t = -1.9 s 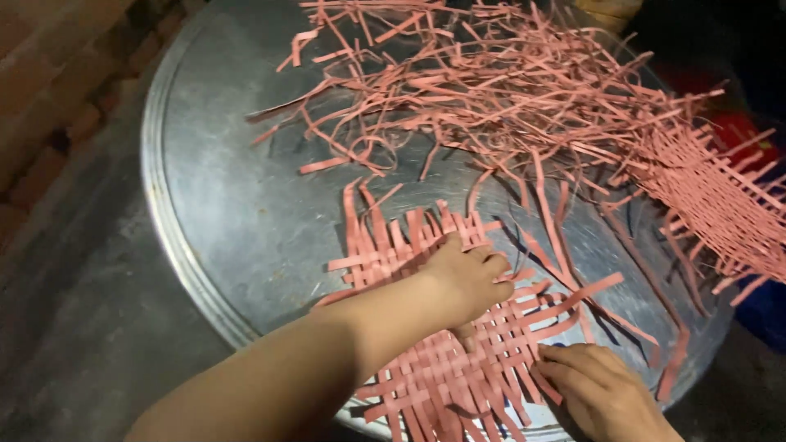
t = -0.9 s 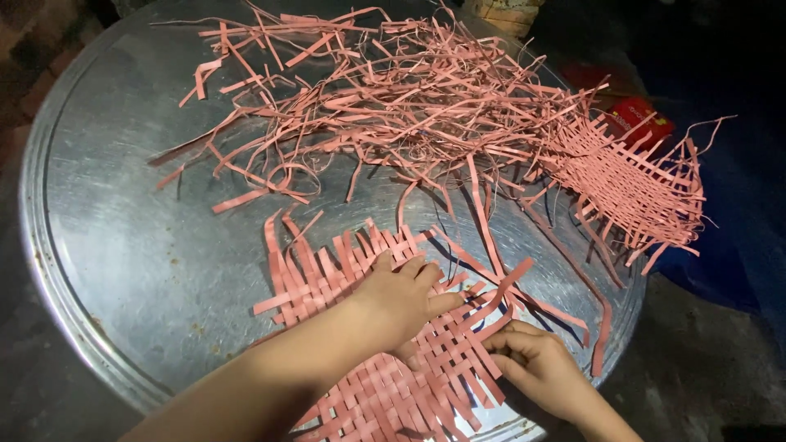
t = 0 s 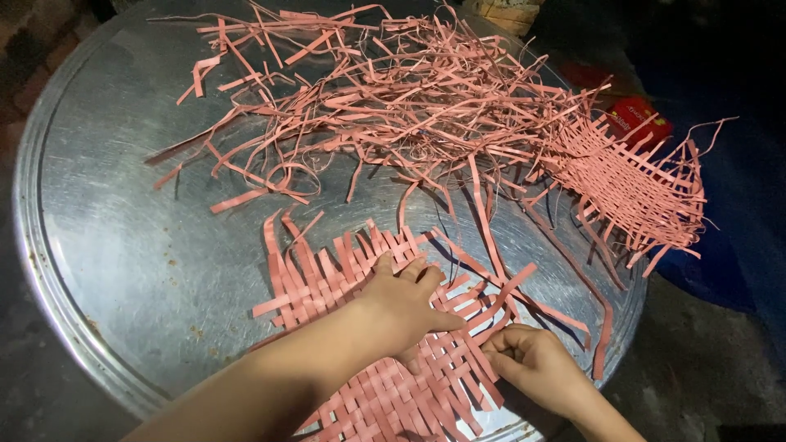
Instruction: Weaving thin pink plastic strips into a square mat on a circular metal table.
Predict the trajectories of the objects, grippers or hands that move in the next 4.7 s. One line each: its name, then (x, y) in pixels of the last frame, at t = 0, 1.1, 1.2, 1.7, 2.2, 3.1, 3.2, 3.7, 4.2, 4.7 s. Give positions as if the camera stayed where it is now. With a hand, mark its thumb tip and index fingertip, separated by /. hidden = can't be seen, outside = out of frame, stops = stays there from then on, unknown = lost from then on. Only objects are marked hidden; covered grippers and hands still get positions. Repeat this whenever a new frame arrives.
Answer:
left hand: (422, 381)/(464, 325) (422, 381)/(466, 324) (421, 379)/(466, 324) (422, 381)/(468, 323) (421, 373)/(463, 319) (423, 377)/(460, 312) (420, 376)/(456, 312) (305, 408)/(326, 372) outside outside
right hand: (487, 352)/(493, 363) (493, 349)/(485, 365) (491, 348)/(498, 373) (498, 350)/(494, 347) (502, 415)/(483, 393) (495, 398)/(481, 383) (497, 396)/(481, 383) (497, 377)/(482, 363) (498, 348)/(500, 356) (482, 351)/(492, 362)

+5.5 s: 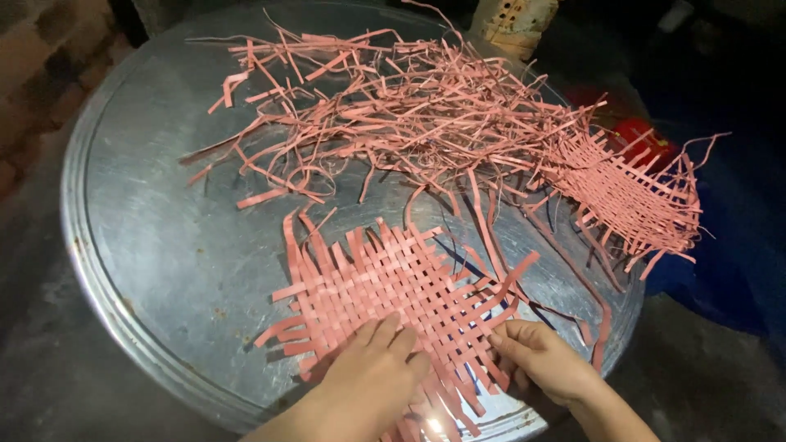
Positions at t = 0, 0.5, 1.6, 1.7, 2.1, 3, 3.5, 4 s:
left hand: (407, 382)/(418, 361) (403, 374)/(422, 347) (435, 377)/(459, 323) (432, 380)/(459, 324) (445, 372)/(481, 332) (431, 372)/(457, 308) (403, 327)/(430, 282) (410, 299)/(452, 278)
right hand: (489, 334)/(503, 358) (490, 338)/(495, 358) (486, 336)/(498, 357) (492, 337)/(495, 359) (491, 339)/(489, 356) (497, 352)/(499, 351) (472, 337)/(469, 313) (461, 331)/(465, 313)

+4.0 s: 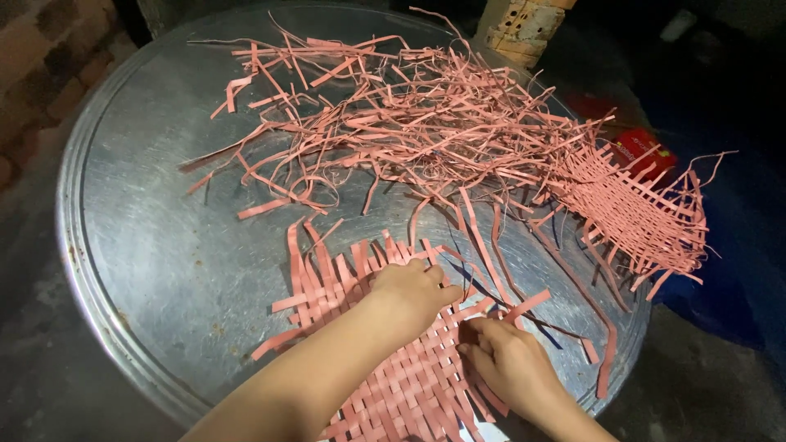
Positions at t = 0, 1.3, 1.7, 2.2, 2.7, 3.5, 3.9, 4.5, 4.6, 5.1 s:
pink woven mat of wide strips: (387, 336) (388, 344) (387, 351) (382, 354) (381, 347) (387, 348) (395, 347) (411, 350) stops
left hand: (415, 316)/(457, 294) (413, 321)/(460, 308) (300, 440)/(302, 426) (286, 392)/(279, 376) (285, 342)/(279, 376) (291, 337)/(300, 347) (315, 332)/(319, 328) (344, 338)/(354, 320) stops
right hand: (465, 349)/(469, 330) (467, 348)/(466, 328) (484, 389)/(475, 374) (412, 392)/(395, 364) (387, 374)/(372, 350) (333, 355)/(336, 341) (334, 360)/(348, 346) (353, 368)/(375, 346) (350, 371)/(365, 348) (359, 373)/(364, 336)

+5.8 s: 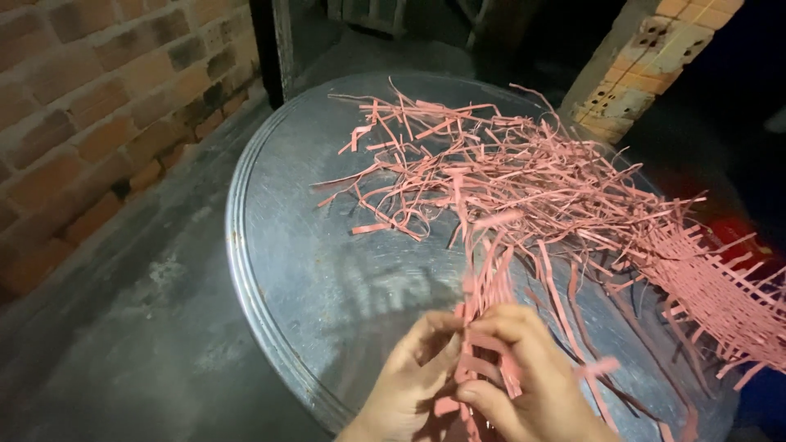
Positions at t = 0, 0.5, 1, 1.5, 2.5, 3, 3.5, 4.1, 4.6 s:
pink woven mat of wide strips: (491, 362) (461, 350) (456, 361) (454, 354) (437, 356) (437, 350) stops
left hand: (458, 343)/(460, 330) (555, 341)/(563, 324) (516, 350)/(539, 326) (518, 372)/(516, 372) (484, 414)/(506, 403) (477, 434)/(502, 403) (466, 421)/(494, 403) (466, 417)/(483, 406) (465, 426)/(481, 410)
right hand: (465, 385)/(480, 332) (534, 369)/(535, 320) (560, 409)/(556, 386) (559, 397)/(541, 391) (506, 375)/(500, 366) (507, 382)/(506, 368) (499, 386)/(493, 370) (499, 394)/(494, 398) (494, 394)/(493, 402)

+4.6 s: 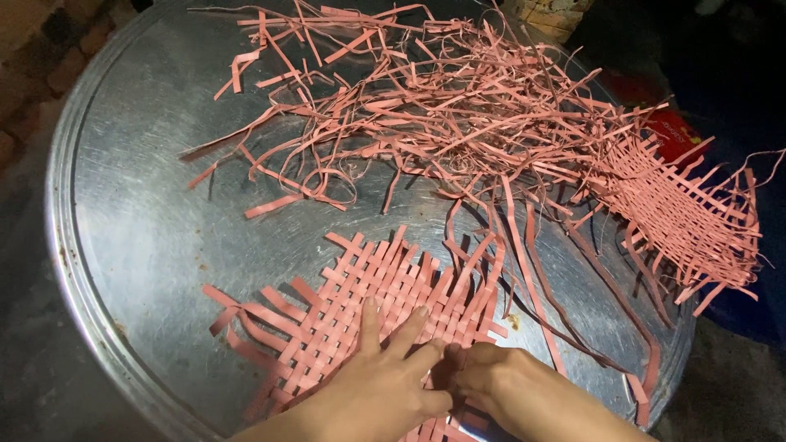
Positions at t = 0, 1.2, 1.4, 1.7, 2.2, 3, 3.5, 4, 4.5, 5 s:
left hand: (419, 437)/(437, 410) (435, 425)/(455, 397) (438, 431)/(454, 401) (435, 432)/(459, 400) (448, 413)/(462, 390) outside/(459, 423) outside/(462, 441) outside/(458, 431) outside/(458, 438) outside/(446, 437)
right hand: (450, 394)/(450, 401) (471, 416)/(461, 386) (466, 412)/(456, 383) (486, 402)/(462, 382) (542, 404)/(533, 385) (505, 430)/(501, 411) (477, 421)/(489, 422) (483, 439)/(473, 423) (465, 434)/(457, 419) (445, 406)/(452, 398)

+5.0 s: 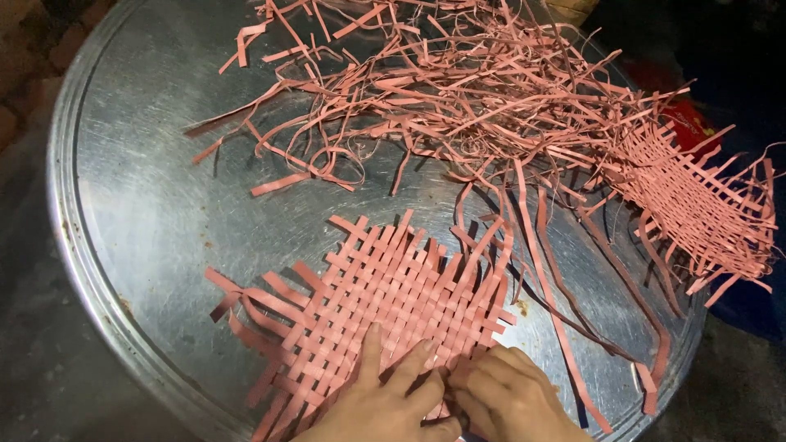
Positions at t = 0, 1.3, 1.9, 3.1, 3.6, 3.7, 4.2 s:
left hand: outside/(453, 420) outside/(451, 419) outside/(456, 415) outside/(468, 415) outside/(469, 416) outside/(440, 401) outside/(441, 380)
right hand: (452, 389)/(459, 382) (454, 406)/(464, 408) (451, 413)/(452, 414) (455, 406)/(454, 398) (465, 425)/(455, 390) (468, 424)/(455, 390) (462, 423)/(446, 386)

